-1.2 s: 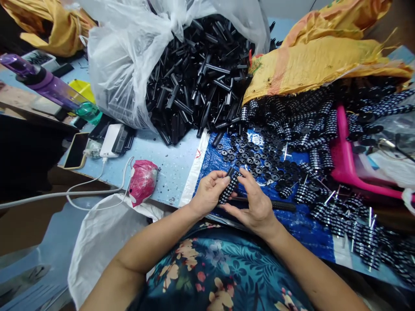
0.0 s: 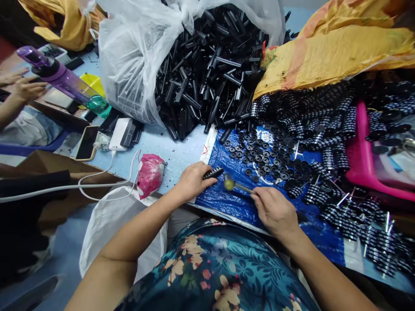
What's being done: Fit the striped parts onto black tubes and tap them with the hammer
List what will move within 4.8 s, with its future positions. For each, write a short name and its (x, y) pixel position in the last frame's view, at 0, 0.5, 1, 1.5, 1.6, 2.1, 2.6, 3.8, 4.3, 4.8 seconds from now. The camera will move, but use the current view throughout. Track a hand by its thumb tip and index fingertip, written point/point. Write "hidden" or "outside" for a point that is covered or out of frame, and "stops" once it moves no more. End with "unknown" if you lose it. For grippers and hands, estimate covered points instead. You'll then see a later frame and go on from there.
small hammer: (250, 192) (229, 197) (238, 187) (249, 190) (249, 190) (249, 190) (249, 190) hidden (246, 194) (241, 185)
black tube: (209, 174) (214, 173) (134, 215) hidden hidden hidden hidden hidden hidden hidden
striped part: (213, 175) (216, 174) (135, 218) hidden hidden hidden hidden hidden hidden hidden
black tube: hidden hidden hidden (229, 127) (225, 131) (231, 155) (235, 173) (248, 174) (209, 169) (208, 171)
striped part: hidden hidden hidden hidden hidden (274, 172) (264, 183) (246, 190) (213, 169) (209, 174)
left hand: (216, 180)/(212, 174) (220, 184)/(211, 177) (204, 158)/(200, 161) (227, 135)/(224, 137) (222, 138)/(218, 140) (233, 156)/(227, 152) (243, 178)/(241, 180) (252, 178)/(250, 177) (220, 173)/(218, 168) (215, 181)/(207, 174)
right hand: (255, 197)/(252, 192) (233, 201)/(226, 192) (242, 191)/(241, 186) (331, 141)/(321, 143) (335, 139)/(328, 145) (271, 177)/(274, 169) (278, 163)/(256, 168) (236, 203)/(261, 177) (250, 196)/(248, 187) (244, 194)/(237, 186)

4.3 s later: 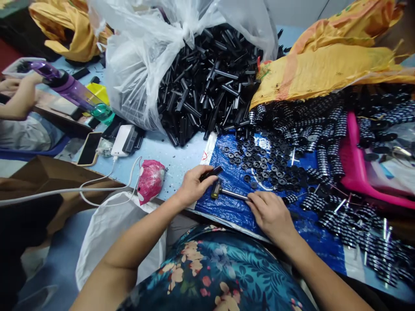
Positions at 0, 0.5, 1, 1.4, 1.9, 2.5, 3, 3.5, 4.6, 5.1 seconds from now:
small hammer: (245, 199) (240, 190) (247, 206) (245, 207) (247, 208) (253, 208) stops
white woven sack: (117, 233) (117, 233) (117, 233) (117, 233) (80, 278) (115, 255) (108, 259) hidden (107, 232) (107, 232)
striped part: (213, 174) (209, 179) (160, 235) hidden hidden hidden hidden hidden hidden hidden
black tube: hidden hidden hidden hidden hidden hidden hidden hidden (233, 151) (229, 168)
left hand: (220, 178)/(218, 173) (215, 186)/(207, 178) (174, 220)/(170, 221) (154, 268)/(147, 264) (158, 242)/(159, 244) (94, 229)/(98, 226) (109, 230)/(106, 227) unknown
right hand: (249, 201)/(247, 192) (243, 199)/(236, 191) (248, 210)/(249, 203) (246, 213)/(251, 205) (245, 215)/(252, 207) (177, 239)/(164, 238) (164, 260)/(167, 255) (202, 256)/(197, 251) (330, 161)/(331, 156) (260, 190)/(258, 181)

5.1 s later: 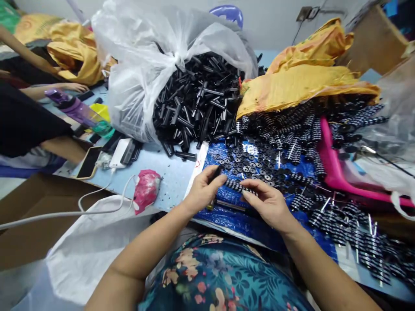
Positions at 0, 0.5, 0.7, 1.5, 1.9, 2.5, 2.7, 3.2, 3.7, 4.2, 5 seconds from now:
small hammer: (239, 208) (239, 208) (239, 208) (239, 208) (239, 208) (226, 193) (212, 207) (229, 200) (247, 198) stops
black tube: (215, 174) (217, 182) (222, 182) (229, 182) (220, 183) (201, 182) (204, 182) (151, 240) hidden hidden hidden
striped part: (239, 187) (250, 192) (243, 188) (228, 197) (221, 189) (202, 185) (206, 184) (151, 243) hidden hidden hidden
black tube: (186, 155) (186, 155) (186, 155) (186, 155) (186, 155) (186, 155) (186, 155) (188, 157) (207, 165) (209, 179) (227, 189)
striped part: hidden hidden hidden hidden hidden hidden hidden hidden hidden (282, 183) (239, 186)
left hand: (224, 177)/(221, 178) (223, 182)/(224, 189) (237, 188)/(232, 187) (230, 185)/(233, 188) (221, 189)/(220, 187) (208, 193)/(200, 187) (208, 191)/(202, 187) (184, 166)/(186, 162) (213, 166)/(206, 172) (216, 171)/(216, 172) (245, 196)/(234, 199)
right hand: (244, 192)/(243, 184) (255, 172)/(240, 176) (254, 172)/(238, 172) (227, 212)/(237, 188) (230, 217)/(236, 192) (229, 200)/(225, 196) (221, 212)/(217, 206) (239, 202)/(239, 197) (294, 155)/(301, 151) (296, 168)/(278, 169) (232, 210)/(252, 172)

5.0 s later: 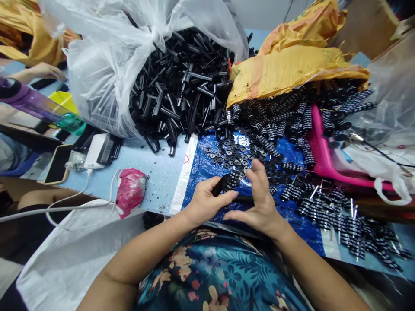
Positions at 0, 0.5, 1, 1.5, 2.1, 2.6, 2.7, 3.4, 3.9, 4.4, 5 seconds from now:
small hammer: (243, 200) (234, 201) (229, 201) (222, 196) (224, 203) (229, 204) stops
black tube: (219, 186) (228, 182) (193, 181) (196, 180) (119, 265) hidden hidden hidden hidden hidden hidden
striped part: (231, 182) (227, 199) (196, 180) (198, 181) (121, 264) hidden hidden hidden hidden hidden hidden
black tube: hidden hidden hidden hidden hidden (181, 152) (170, 153) (188, 176) (182, 192) (193, 188) (197, 185)
striped part: hidden hidden hidden hidden hidden (265, 146) (263, 145) hidden hidden (231, 194) (205, 194)
left hand: (238, 193)/(226, 197) (230, 186)/(232, 188) (202, 185)/(201, 181) (200, 191)/(192, 185) (177, 177)/(175, 175) (186, 158)/(179, 166) (183, 163)/(174, 168) (182, 181)/(189, 180) (169, 186)/(189, 179) (198, 192)/(201, 199) (205, 185)/(209, 192)
right hand: (225, 208)/(244, 168) (220, 214)/(237, 187) (232, 203)/(229, 195) (220, 202)/(215, 194) (224, 208)/(224, 203) (270, 151)/(272, 144) (264, 155)/(267, 143) unknown

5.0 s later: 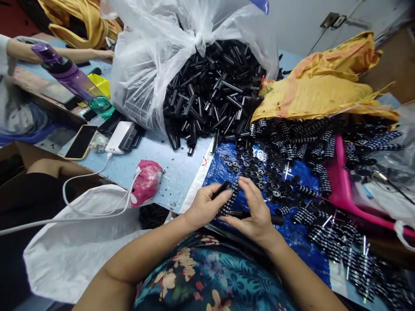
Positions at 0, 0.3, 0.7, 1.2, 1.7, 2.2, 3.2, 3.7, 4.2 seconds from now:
small hammer: (244, 215) (244, 215) (244, 215) (233, 194) (227, 215) (256, 208) stops
black tube: (221, 189) (230, 188) (228, 189) (208, 182) (203, 186) hidden hidden hidden hidden
striped part: (229, 200) (228, 201) (223, 200) (210, 185) (204, 188) hidden hidden hidden hidden
black tube: hidden hidden hidden hidden hidden (221, 137) (218, 162) (225, 174) (235, 183)
striped part: hidden hidden hidden hidden hidden hidden (262, 171) (262, 195) (244, 184)
left hand: (231, 191)/(230, 199) (233, 189)/(235, 193) (229, 192)/(229, 190) (214, 194)/(207, 189) (198, 198)/(194, 195) (221, 142)/(220, 142) (228, 161)/(225, 162) (234, 177)/(232, 181) (252, 192)/(240, 194)
right hand: (225, 217)/(243, 186) (225, 216)/(240, 192) (226, 224)/(238, 196) (240, 202)/(236, 194) (234, 220)/(227, 210) (270, 177)/(266, 172) (271, 182)/(268, 175) (275, 170)/(253, 173) (236, 211)/(258, 176)

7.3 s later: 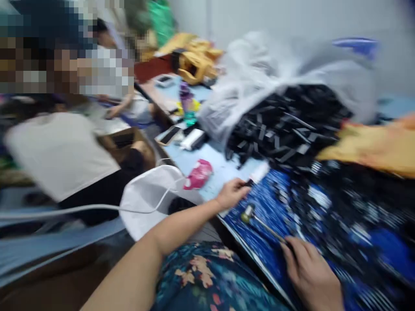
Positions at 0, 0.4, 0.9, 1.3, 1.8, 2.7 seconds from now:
small hammer: (279, 237) (319, 244) (279, 246) (299, 253) (295, 241) (295, 241)
black tube: (247, 183) (264, 207) (265, 207) (197, 204) hidden hidden
striped part: (249, 184) (265, 210) (267, 210) (196, 206) hidden hidden
striped part: hidden hidden hidden hidden (354, 236) (302, 212)
left hand: (253, 192)/(252, 192) (265, 219)/(258, 212) (267, 221)/(261, 209) (234, 200)/(231, 192) (257, 158)/(252, 159) (312, 192)/(312, 194)
right hand: (287, 251)/(287, 241) (321, 258)/(315, 248) (284, 256)/(279, 244) (300, 258)/(300, 252) (358, 227)/(349, 225) (297, 225)/(315, 209)

